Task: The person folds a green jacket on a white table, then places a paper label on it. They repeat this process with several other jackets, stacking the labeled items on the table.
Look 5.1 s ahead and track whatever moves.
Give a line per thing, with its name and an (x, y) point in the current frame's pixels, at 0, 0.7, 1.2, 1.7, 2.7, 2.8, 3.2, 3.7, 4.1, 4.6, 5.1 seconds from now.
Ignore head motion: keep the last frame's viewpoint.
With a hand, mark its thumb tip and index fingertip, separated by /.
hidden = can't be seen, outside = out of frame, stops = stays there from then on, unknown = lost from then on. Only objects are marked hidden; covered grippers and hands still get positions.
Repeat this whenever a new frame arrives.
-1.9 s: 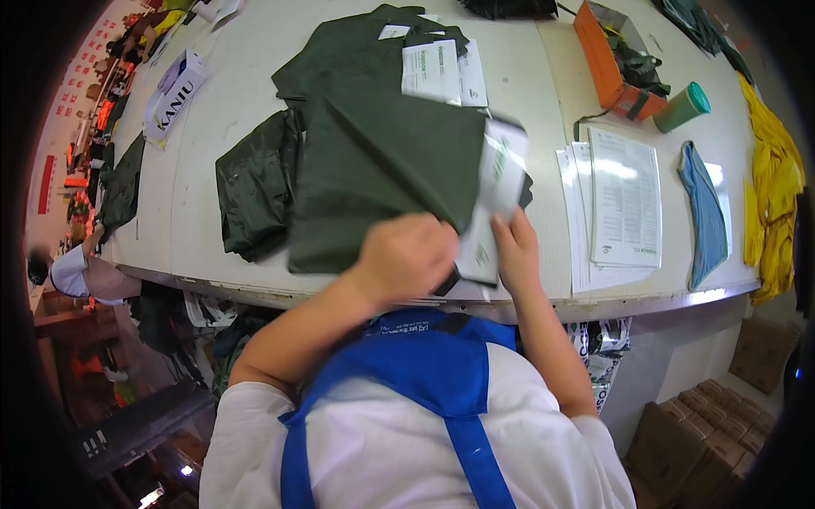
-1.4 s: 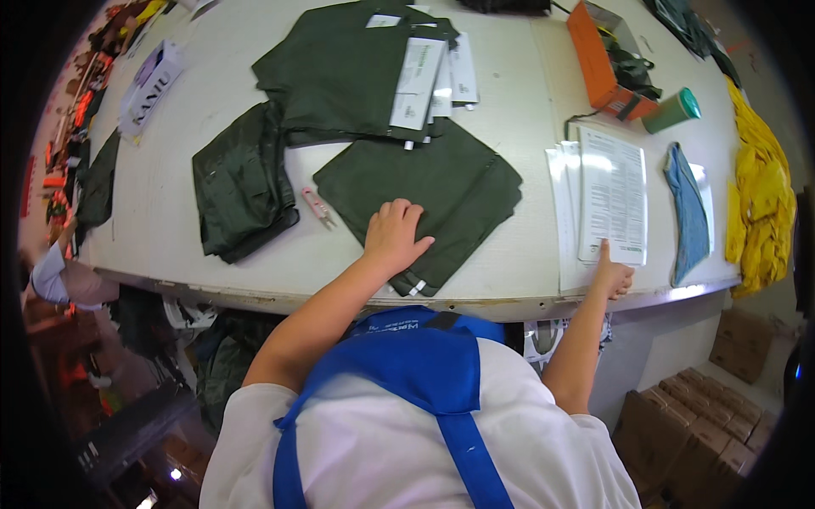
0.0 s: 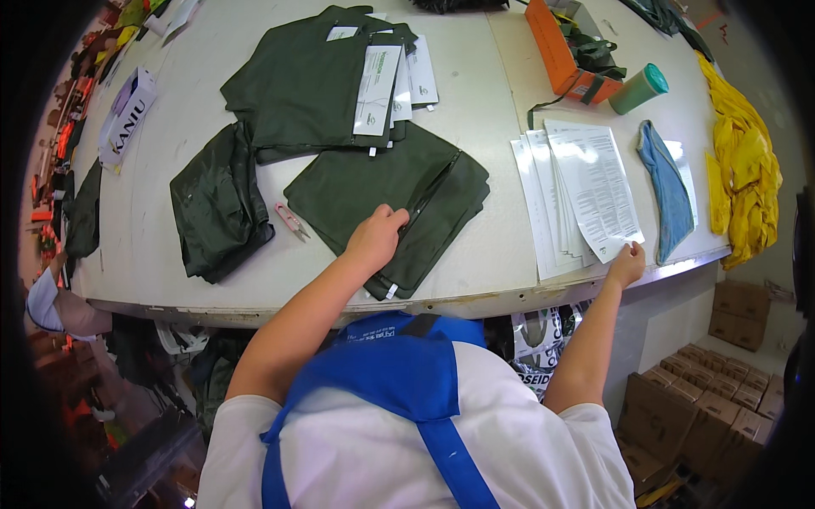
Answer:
green zip pouch: (382, 204) (374, 194) (382, 215) (299, 94) (282, 82) (282, 82) (282, 82) (282, 82) hidden hidden hidden
printed paper sheet: (595, 188) (492, 251) (483, 243) (397, 107) (339, 107) stops
green zip pouch: hidden hidden hidden (390, 224) (381, 203) (385, 202) (382, 190) (370, 230) (288, 106) (286, 78) (286, 78)
printed paper sheet: hidden (588, 188) (588, 188) (588, 188) (600, 194) (604, 199) (507, 249) (468, 241) (378, 109) (354, 88) (354, 88)
green zip pouch: hidden hidden hidden hidden hidden hidden hidden hidden (396, 215) (386, 201) (364, 198)
printed paper sheet: hidden hidden hidden hidden hidden hidden (575, 178) (575, 178) (575, 178) (590, 190) (522, 226)
left hand: (395, 229)/(401, 223) (396, 224)/(408, 202) (440, 268)/(460, 250) (374, 172)/(370, 132) (407, 229)/(405, 220) (403, 227)/(404, 213) (395, 207)/(388, 207) (439, 264)/(435, 262) (345, 149)/(338, 130) (380, 239)/(388, 221) (391, 230)/(391, 223)
right hand: (630, 247)/(638, 246) (577, 262)/(571, 254) (500, 247)/(495, 238) (514, 150)/(522, 135) (633, 243)/(639, 241) (640, 245)/(643, 244) (587, 245)/(583, 243) (475, 245)/(471, 238) (470, 147)/(489, 127) (606, 238)/(630, 260) (605, 239)/(599, 239)

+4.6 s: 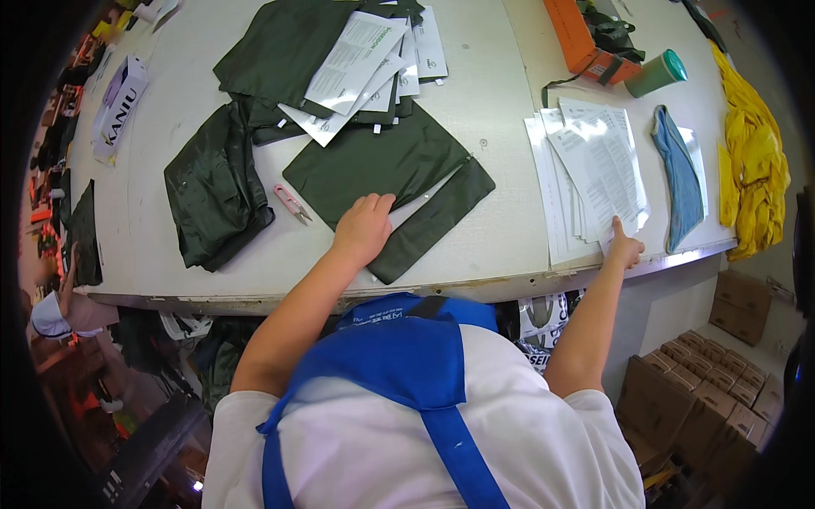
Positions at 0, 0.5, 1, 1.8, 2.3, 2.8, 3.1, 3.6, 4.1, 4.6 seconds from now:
green zip pouch: (392, 181) (368, 178) (394, 182) (311, 122) (313, 96) (342, 102) (364, 123) (364, 115) stops
printed paper sheet: (602, 172) (534, 209) (506, 214) (417, 99) (379, 90) (369, 155) (365, 208) (430, 183) stops
pile of green pouches with paper sheets: (325, 66) (325, 66) (325, 66) (325, 66) (312, 56) (342, 63) (374, 89) (368, 72) stops
left hand: (386, 220)/(394, 201) (398, 212)/(398, 204) (439, 223)/(450, 207) (394, 140)/(403, 125) (311, 152)/(297, 159) (289, 120)/(268, 115) (305, 144)/(282, 124) (96, 237)/(129, 200) unknown
right hand: (616, 222)/(640, 246) (618, 226)/(612, 225) (547, 228)/(541, 234) (435, 118)/(427, 107) (388, 17)/outside (421, 87)/(435, 80) (574, 14)/(581, 21) (470, 64)/(473, 52) (243, 114)/(242, 100) (179, 176)/(178, 145)

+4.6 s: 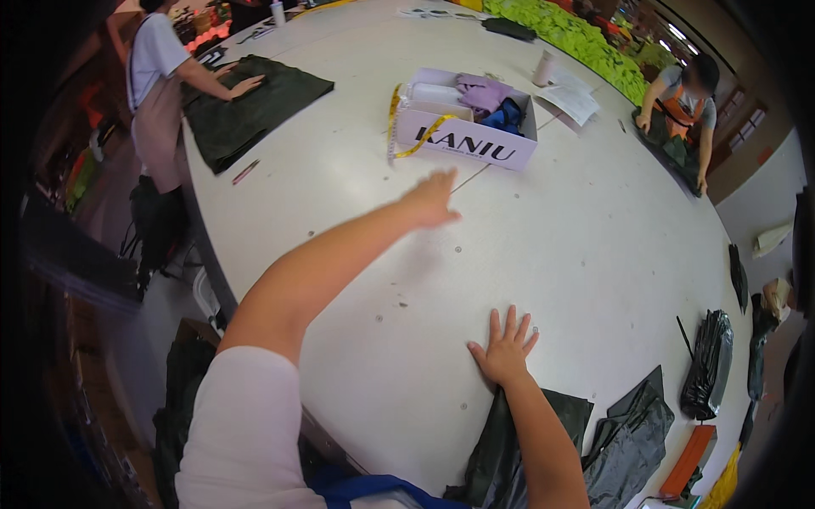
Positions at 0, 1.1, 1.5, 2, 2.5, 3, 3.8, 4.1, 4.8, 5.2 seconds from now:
folded green jacket: (516, 445) (516, 445) (516, 445) (516, 445) (516, 445) (516, 427) (498, 368) stops
white KANIU shoebox: (466, 121) (451, 150) (459, 154) (465, 162) (447, 152) stops
black pen: hidden hidden hidden hidden (496, 432) (592, 506) hidden hidden (717, 384) hidden
left hand: (458, 218)/(456, 172) (411, 179)/(407, 181) (409, 150)/(406, 153) (418, 128)/(415, 123) (506, 417)/(517, 421) (502, 502)/(540, 476) (568, 483)/(586, 462) (562, 486)/(582, 463) (610, 462)/(625, 441) unknown

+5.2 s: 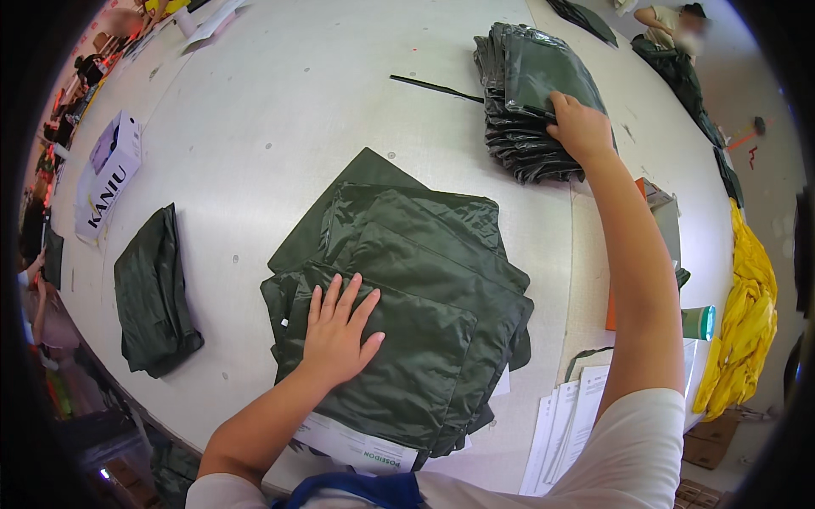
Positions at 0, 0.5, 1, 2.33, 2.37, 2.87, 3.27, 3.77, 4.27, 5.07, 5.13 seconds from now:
stack of green zip pouches: (545, 79) (539, 53) (644, 103) (443, 350) (442, 352) (417, 400) (346, 393) stops
green pouch with clear plastic front: hidden hidden hidden (539, 232) (536, 233) (546, 261) (526, 255) (467, 234) (612, 71) (601, 107) (601, 107)
green pouch with clear plastic front: hidden hidden hidden (418, 257) (415, 256) (411, 322) (411, 322) (411, 322) (411, 322) (363, 290) (349, 301)
right hand: (554, 126)/(560, 105) (587, 88)/(592, 81) (706, 90)/(712, 89) (518, 356)/(530, 340) (517, 362)/(531, 344) (495, 419)/(497, 381) (555, 293)/(562, 302) (497, 264)/(504, 248) (640, 88)/(639, 91) (425, 242)/(450, 240) (416, 247)/(432, 240)

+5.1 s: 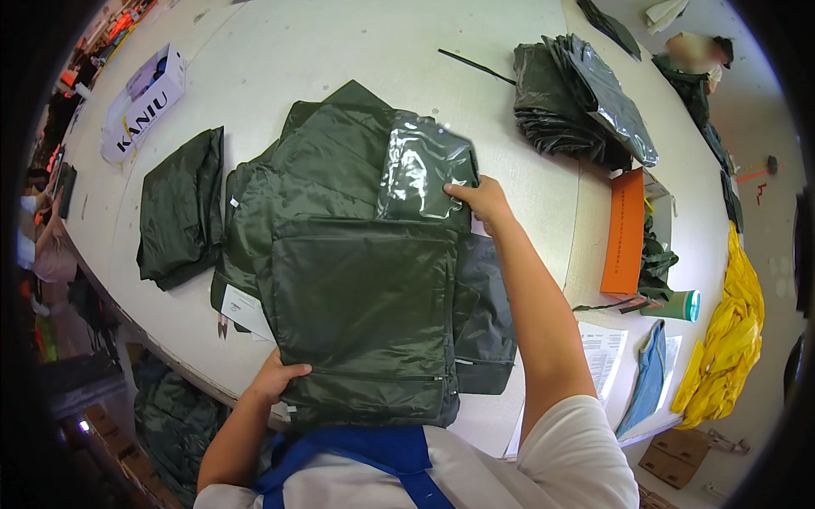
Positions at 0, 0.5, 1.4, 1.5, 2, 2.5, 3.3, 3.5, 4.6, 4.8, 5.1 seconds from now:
black pen: hidden hidden hidden hidden (692, 202) (582, 280) (458, 341) (493, 365) (589, 424) (591, 416) (595, 412)
stack of green zip pouches: (365, 321) (365, 321) (368, 329) (353, 317) (368, 323) (364, 324) (379, 335) (415, 355) (509, 286) stops
green pouch with clear plastic front: (427, 169) (610, 109) hidden hidden hidden hidden hidden hidden hidden hidden hidden
green zip pouch: (484, 314) (484, 314) (596, 412) (470, 394) (537, 222) (622, 71) (595, 117) stops
green zip pouch: hidden hidden hidden hidden hidden hidden hidden hidden (468, 277) (457, 290) (446, 293)
left hand: (310, 370)/(309, 342) (311, 367)/(306, 337) (315, 359)/(311, 323) (313, 359)/(308, 322) (313, 364)/(308, 327) (309, 370)/(304, 338) (319, 378)/(313, 338) (332, 399)/(335, 357) (454, 353)/(460, 329) (450, 356)/(454, 338) (438, 338)/(440, 324)
right hand: (447, 184)/(458, 184) (588, 149)/(603, 169) (680, 386)/(698, 345) (571, 342)/(577, 327) (653, 199)/(645, 195) (643, 129)/(641, 133) (438, 358)/(480, 332) (479, 388)/(504, 362) (580, 413)/(574, 420) (576, 409)/(573, 418) (576, 402)/(577, 411)

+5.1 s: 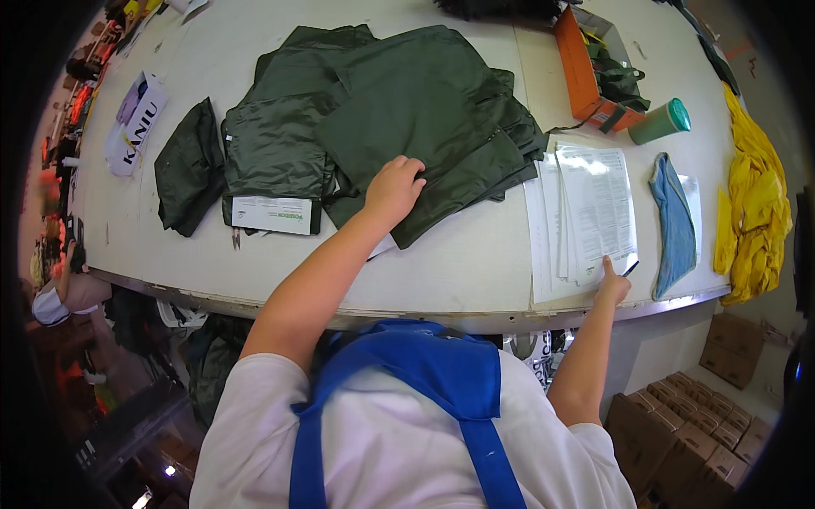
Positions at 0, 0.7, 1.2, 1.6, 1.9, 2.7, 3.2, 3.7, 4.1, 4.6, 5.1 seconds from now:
black pen: (629, 270) (652, 273) (644, 252) (633, 228) (546, 214) (628, 251) (634, 264) (635, 275) (669, 289) (668, 265) (626, 242)
green zip pouch: (418, 140) (406, 163) (391, 151) (381, 143) (385, 158) (260, 167) stops
printed paper sheet: (599, 210) (617, 218) (544, 232) (508, 226) (480, 207) (305, 173) stops
green zip pouch: hidden hidden hidden hidden hidden (420, 88) (422, 85) (412, 175) (404, 178) (398, 178) (392, 174)
printed paper sheet: hidden hidden hidden hidden (605, 211) (605, 211) (599, 204) (602, 212) (634, 213) (582, 239) (526, 209)
left hand: (421, 181)/(420, 168) (411, 197)/(416, 180) (405, 195)/(416, 179) (404, 194)/(417, 173) (419, 206)/(436, 189) (400, 158)/(403, 130) (412, 125)/(427, 113) (424, 220)/(430, 204) (425, 213)/(426, 201) (425, 194)/(415, 193) (433, 199)/(423, 198)
right hand: (606, 260)/(610, 273) (645, 274)/(655, 270) (627, 259)/(625, 258) (603, 231)/(598, 232) (520, 218)/(523, 218) (602, 240)/(621, 255) (611, 253)/(618, 273) (617, 261)/(617, 274) (655, 270)/(652, 270) (632, 265)/(629, 259) (590, 239)/(588, 247)

